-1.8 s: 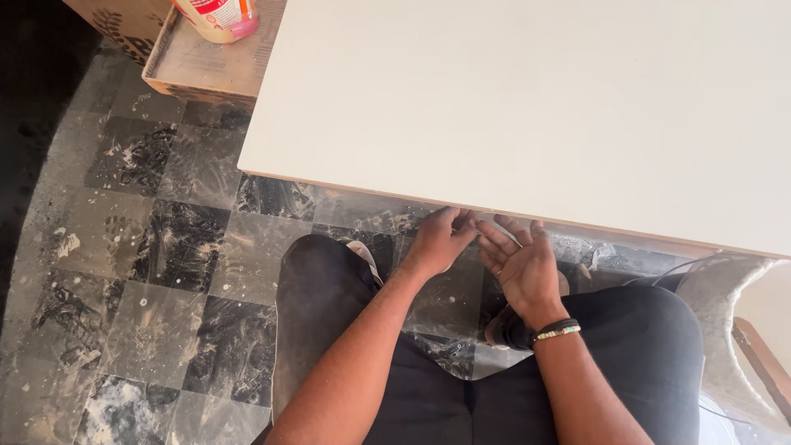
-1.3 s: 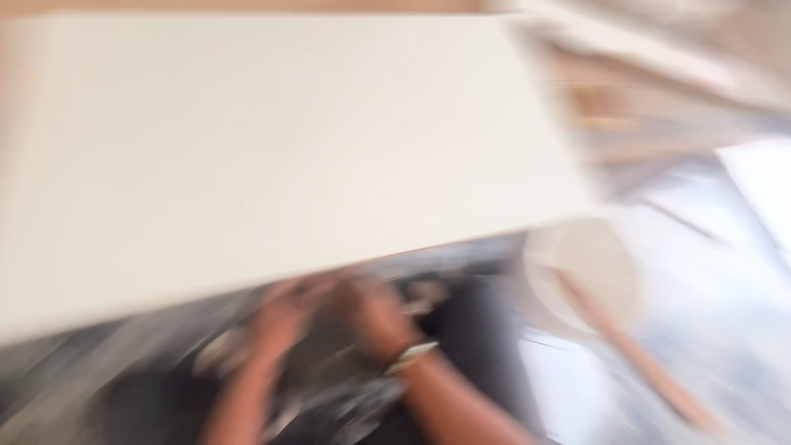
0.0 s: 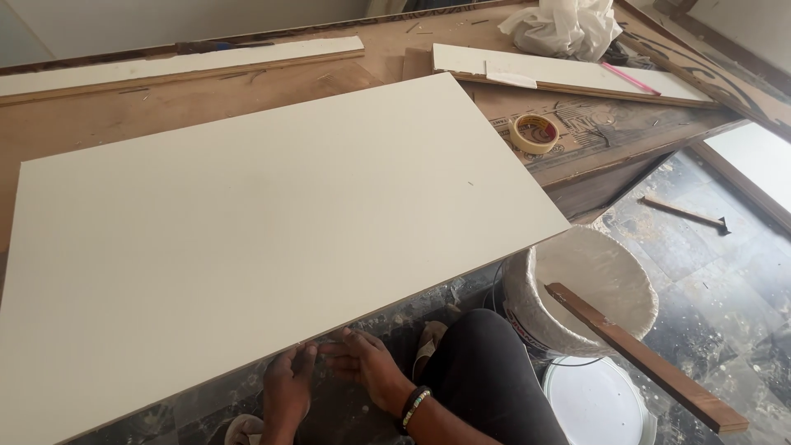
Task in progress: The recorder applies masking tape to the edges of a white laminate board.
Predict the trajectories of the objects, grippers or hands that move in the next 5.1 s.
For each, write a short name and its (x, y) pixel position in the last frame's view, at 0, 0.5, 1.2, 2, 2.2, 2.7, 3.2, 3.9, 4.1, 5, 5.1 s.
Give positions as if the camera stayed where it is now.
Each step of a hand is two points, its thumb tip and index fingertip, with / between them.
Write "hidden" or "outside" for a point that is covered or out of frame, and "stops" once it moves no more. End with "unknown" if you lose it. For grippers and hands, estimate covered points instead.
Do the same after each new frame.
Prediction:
left hand: (311, 347)/(308, 346) (321, 344)/(325, 364) (298, 340)/(290, 342) (300, 341)/(303, 345) (296, 343)/(301, 343) (322, 331)/(323, 323) (324, 306)/(331, 303) (332, 301)/(333, 293) (337, 305)/(337, 300) (329, 296)/(322, 293) (331, 300)/(324, 298)
right hand: (347, 328)/(331, 338) (336, 348)/(334, 354) (314, 356)/(300, 350) (321, 350)/(310, 340) (322, 340)/(308, 341) (330, 343)/(319, 341) (351, 301)/(335, 312) (369, 289)/(330, 318) (375, 286)/(330, 316) (386, 278)/(334, 303) (388, 276)/(337, 297)

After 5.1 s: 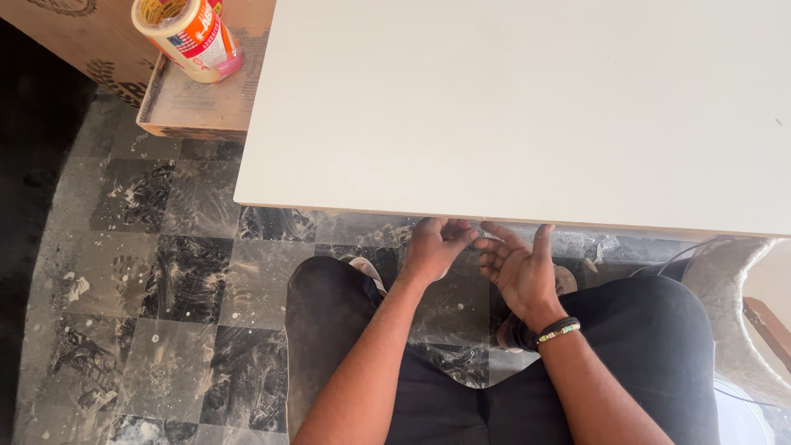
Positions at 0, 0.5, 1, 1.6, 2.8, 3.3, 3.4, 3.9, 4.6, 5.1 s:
left hand: (474, 231)/(465, 225) (473, 234)/(467, 234) (470, 231)/(463, 241) (473, 239)/(469, 239) (478, 237)/(468, 240) (474, 234)/(474, 227) (472, 233)/(474, 226) (477, 230)/(470, 236) (480, 231)/(477, 229) (474, 229)/(466, 228)
right hand: (552, 225)/(480, 230) (529, 226)/(485, 224) (537, 222)/(491, 224) (546, 224)/(509, 216) (533, 224)/(514, 207) (557, 222)/(520, 206) (556, 221)/(521, 206) (554, 217)/(512, 205) (565, 218)/(517, 208) (545, 223)/(518, 203)

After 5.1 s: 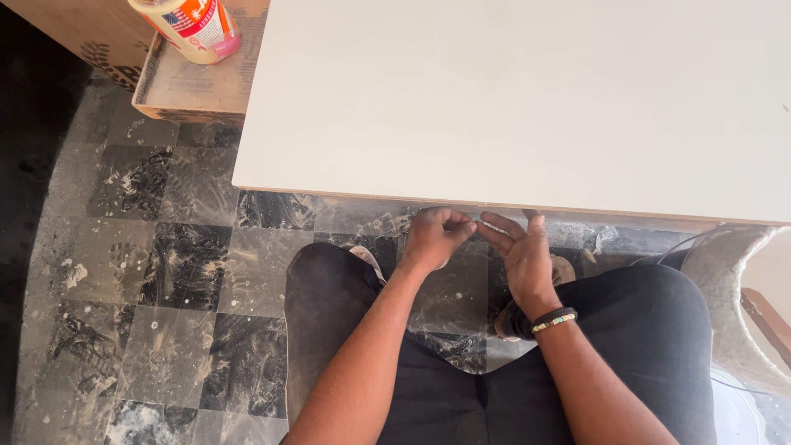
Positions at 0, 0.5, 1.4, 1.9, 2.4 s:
left hand: (474, 226)/(466, 225) (475, 223)/(475, 228) (478, 221)/(472, 218) (466, 209)/(463, 215) (469, 219)/(464, 220)
right hand: (543, 219)/(518, 200) (569, 216)/(526, 204) (560, 215)/(518, 202) (567, 214)/(525, 204) (567, 215)/(525, 207)

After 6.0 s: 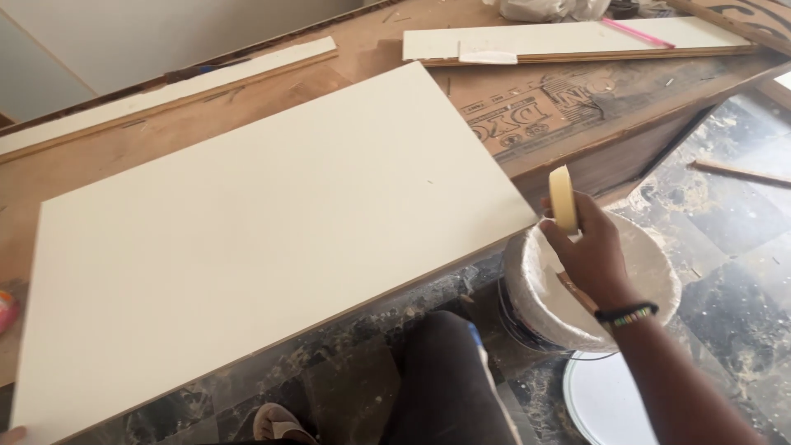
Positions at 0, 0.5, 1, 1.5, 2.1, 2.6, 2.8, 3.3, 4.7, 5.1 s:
single roll of cream masking tape: (562, 200) (544, 319) (510, 297) hidden hidden (473, 312) (458, 302) (460, 292) (421, 313) (420, 312)
left hand: (68, 416)/(95, 383) (532, 292)/(511, 284) (515, 233)/(506, 237) (523, 245)/(510, 219) (511, 221)/(508, 185) (483, 293)/(469, 275) (462, 254)/(448, 257) (463, 246)/(451, 229) (416, 255)/(406, 261) (430, 286)/(419, 253)
right hand: (544, 227)/(557, 206) (559, 344)/(542, 337) (508, 257)/(497, 268) (503, 251)/(491, 255) (472, 254)/(476, 231) (471, 315)/(466, 259) (457, 284)/(443, 276) (463, 270)/(449, 259) (421, 294)/(412, 295) (419, 289)/(405, 281)

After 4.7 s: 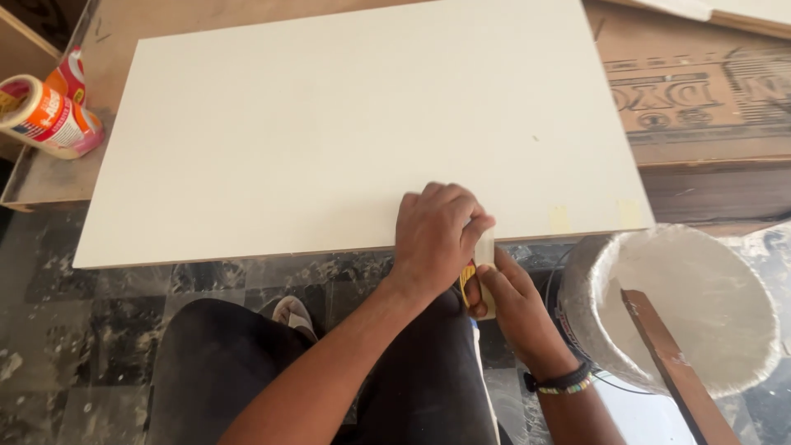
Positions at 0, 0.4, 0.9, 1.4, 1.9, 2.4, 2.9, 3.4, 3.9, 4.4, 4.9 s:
single roll of cream masking tape: (477, 289) (475, 286) (474, 284) (464, 323) (415, 296) (421, 292) (413, 309) (352, 315) (355, 322) (355, 314) (354, 306)
left hand: (493, 227)/(479, 231) (497, 265)/(496, 226) (471, 247)/(479, 211) (470, 317)/(461, 277) (429, 233)/(415, 233) (431, 269)/(426, 225) (421, 252)/(429, 226) (360, 305)/(344, 238) (357, 260)/(349, 264) (362, 279)/(352, 248) (354, 265)/(352, 236)
right hand: (483, 270)/(473, 267) (481, 263)/(468, 250) (502, 249)/(491, 266) (453, 338)/(472, 268) (425, 271)/(408, 270) (424, 267)/(411, 274) (422, 277)/(419, 288) (349, 315)/(357, 281) (353, 295)/(349, 276) (371, 275)/(361, 275) (376, 266)/(368, 279)

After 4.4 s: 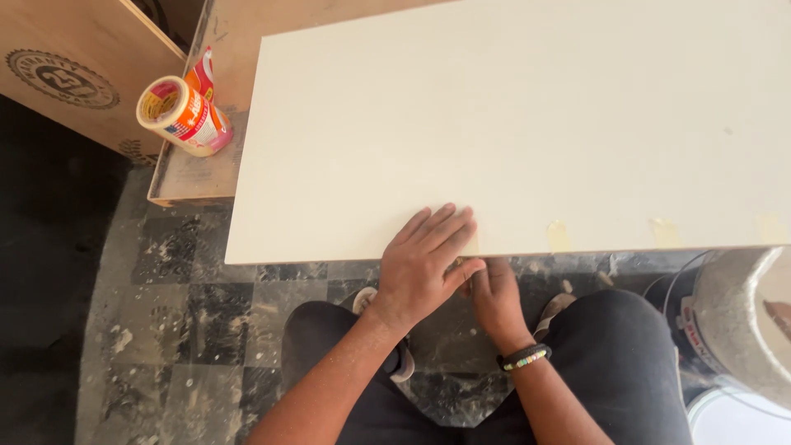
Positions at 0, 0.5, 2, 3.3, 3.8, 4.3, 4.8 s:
single roll of cream masking tape: (462, 296) (454, 289) hidden (301, 317) (285, 290) (296, 269) (293, 280)
left hand: (483, 259)/(472, 227) (468, 245)/(470, 214) (396, 270)/(388, 218) (301, 302)/(289, 292) (262, 233)/(243, 217) (279, 260)/(271, 204) (283, 252)/(267, 206)
right hand: (475, 257)/(463, 257) (476, 249)/(470, 261) (394, 265)/(383, 263) (308, 327)/(317, 263) (285, 260)/(280, 268) (297, 254)/(288, 255) (312, 249)/(300, 258)

